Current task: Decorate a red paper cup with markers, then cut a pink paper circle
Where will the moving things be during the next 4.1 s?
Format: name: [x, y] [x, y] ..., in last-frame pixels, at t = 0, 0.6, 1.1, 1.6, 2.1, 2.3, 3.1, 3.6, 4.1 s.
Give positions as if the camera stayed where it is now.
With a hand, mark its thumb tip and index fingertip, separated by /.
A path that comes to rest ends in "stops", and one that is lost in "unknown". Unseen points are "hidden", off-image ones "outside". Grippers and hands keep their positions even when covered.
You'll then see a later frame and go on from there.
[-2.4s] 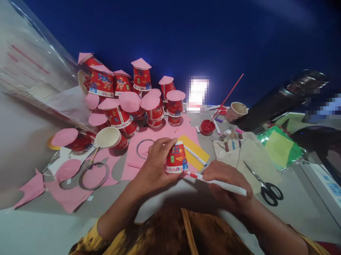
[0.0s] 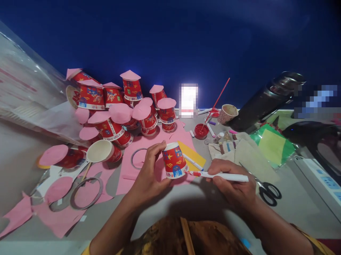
red paper cup: [175, 161] [175, 161] [176, 161] [171, 157] [170, 156] [170, 155] [170, 154] [182, 163] [190, 150]
white marker with red tip: [220, 176] [218, 178] [221, 176] [219, 140] [215, 137] [214, 141] [213, 142] [215, 144] [215, 144]
left hand: [170, 175]/[166, 147] [173, 175]/[166, 147] [175, 175]/[167, 147] [172, 170]/[157, 148] [173, 165]/[156, 146] [173, 164]/[157, 146] [170, 167]/[158, 143] [179, 181]/[174, 147] [173, 166]/[162, 141]
right hand: [212, 175]/[209, 176] [211, 177]/[208, 180] [214, 175]/[210, 176] [217, 146]/[215, 139] [220, 139]/[215, 136] [216, 143]/[214, 140] [216, 142]/[219, 146] [193, 193]/[190, 147] [195, 159]/[201, 139]

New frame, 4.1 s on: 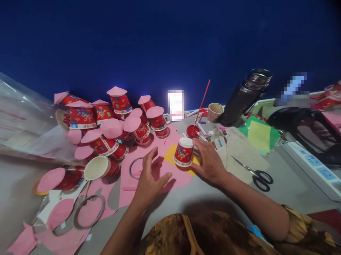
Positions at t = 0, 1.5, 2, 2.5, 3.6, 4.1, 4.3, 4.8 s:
red paper cup: [184, 153] [226, 138] stops
thin tape ring: [139, 168] [139, 168] [139, 168] [139, 168] [180, 172] stops
small pink paper scrap: [129, 188] [129, 188] [129, 188] [129, 188] hidden [135, 191] [112, 201] [26, 240]
left hand: [169, 171]/[156, 149] [157, 181]/[157, 172] unknown
right hand: [190, 160]/[191, 141] [226, 146]/[238, 130] [193, 169]/[193, 168] [189, 161]/[191, 162] [184, 163]/[184, 167] [183, 167]/[185, 170] stops

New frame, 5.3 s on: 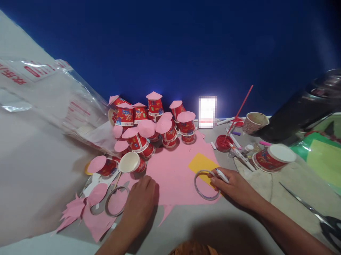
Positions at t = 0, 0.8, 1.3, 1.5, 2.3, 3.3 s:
white marker with blue end: [222, 176] [229, 166] [235, 160] [237, 161] [252, 154] [233, 166]
thin tape ring: [207, 185] [212, 176] [217, 169] [218, 167] [230, 162] [228, 190]
large pink paper sheet: [178, 174] [181, 175] [183, 193] [182, 190] [180, 175] [179, 176]
yellow paper piece: [202, 167] [202, 167] [202, 167] [202, 167] [202, 167] [202, 159]
left hand: [148, 191]/[153, 189] [152, 185]/[155, 188] [142, 210]/[146, 208] [153, 209]/[157, 200] [195, 208]/[203, 209] [169, 191]/[167, 194]
right hand: [210, 178]/[214, 185] [214, 168]/[217, 175] [223, 159]/[223, 166] [224, 159]/[225, 166] [236, 152]/[231, 154] [221, 174]/[215, 168]

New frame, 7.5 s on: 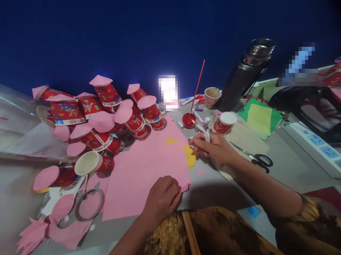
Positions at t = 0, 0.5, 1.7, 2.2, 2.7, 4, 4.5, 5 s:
white marker with blue end: [207, 137] [212, 131] [204, 136] [202, 143] [191, 165] [198, 155] hidden hidden
thin tape ring: [197, 145] [200, 148] [192, 155] [174, 156] [174, 157] [172, 157] stops
left hand: [179, 189]/[179, 197] [188, 199]/[185, 199] [179, 157]/[175, 151] [165, 154]/[167, 159] [173, 168]/[167, 149] [172, 166]/[161, 146] [172, 164]/[160, 147] [172, 162]/[159, 146]
right hand: [192, 142]/[190, 148] [199, 136]/[197, 139] [194, 140]/[191, 145] [191, 145]/[189, 149] [190, 165]/[190, 167] [191, 159]/[186, 156] unknown

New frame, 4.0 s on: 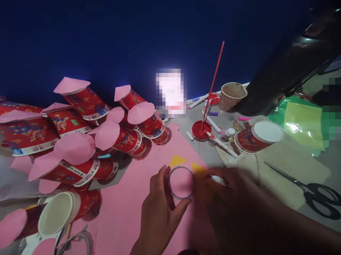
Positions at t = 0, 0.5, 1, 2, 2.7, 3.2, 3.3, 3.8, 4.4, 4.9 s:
white marker with blue end: [218, 180] hidden hidden [219, 175] [218, 174] [206, 165] [210, 164] [222, 172] [192, 171] [191, 176]
left hand: [182, 196]/[166, 167] [181, 193]/[164, 167] [182, 191]/[163, 167] [182, 194]/[163, 166] [181, 191]/[164, 166] [182, 192]/[166, 166] [176, 191]/[168, 174] [182, 210]/[186, 198] [175, 211]/[184, 199] [175, 211]/[183, 201]

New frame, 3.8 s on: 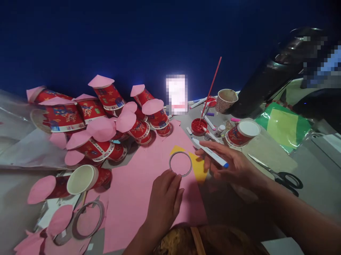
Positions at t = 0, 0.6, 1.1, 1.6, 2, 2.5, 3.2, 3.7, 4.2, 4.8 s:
white marker with blue end: [211, 154] [188, 155] [188, 160] [187, 161] [191, 158] [186, 158] [184, 163] [185, 166] [186, 161] [177, 148]
right hand: [208, 171]/[197, 147] [186, 156]/[184, 157] [183, 162]/[181, 161] [183, 161]/[183, 160] [185, 157]/[189, 160] [183, 159]/[181, 159] [181, 164]/[177, 165] [182, 165]/[182, 169] [179, 159]/[184, 163] [176, 150]/[180, 149]

